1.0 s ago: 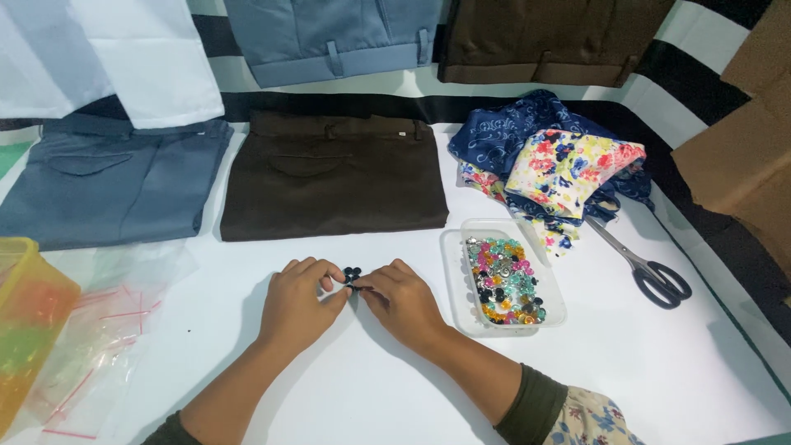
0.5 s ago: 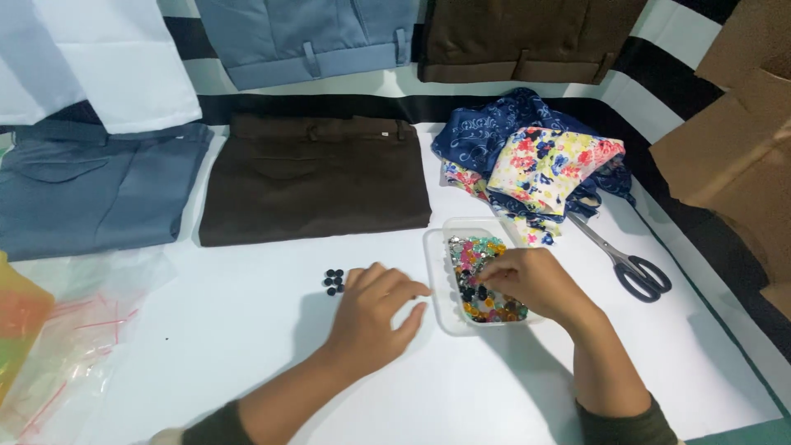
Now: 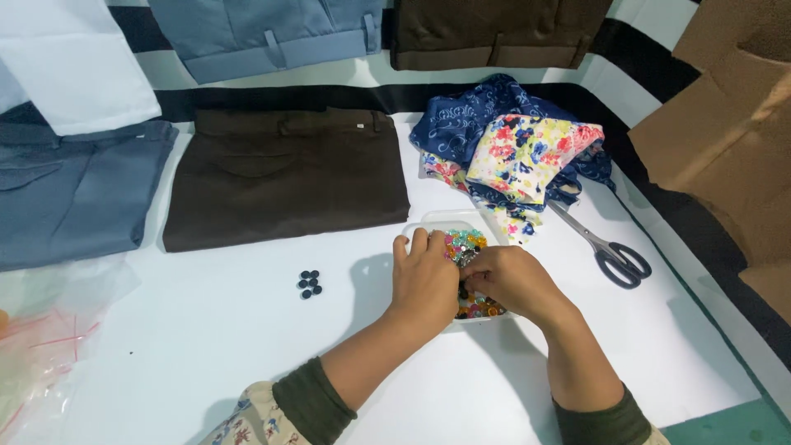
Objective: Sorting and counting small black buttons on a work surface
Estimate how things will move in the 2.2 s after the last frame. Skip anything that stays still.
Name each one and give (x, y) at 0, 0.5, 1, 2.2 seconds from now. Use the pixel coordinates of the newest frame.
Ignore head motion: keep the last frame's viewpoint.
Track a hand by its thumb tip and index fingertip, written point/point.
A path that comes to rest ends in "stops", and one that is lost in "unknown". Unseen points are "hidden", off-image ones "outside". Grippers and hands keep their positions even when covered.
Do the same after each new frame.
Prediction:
left hand: (441, 288)/(444, 285) (442, 292)/(443, 288) (445, 284)/(446, 285) (305, 310)/(305, 302)
right hand: (470, 282)/(461, 275) (468, 283)/(463, 274) (469, 284)/(465, 277) (326, 298)/(325, 292)

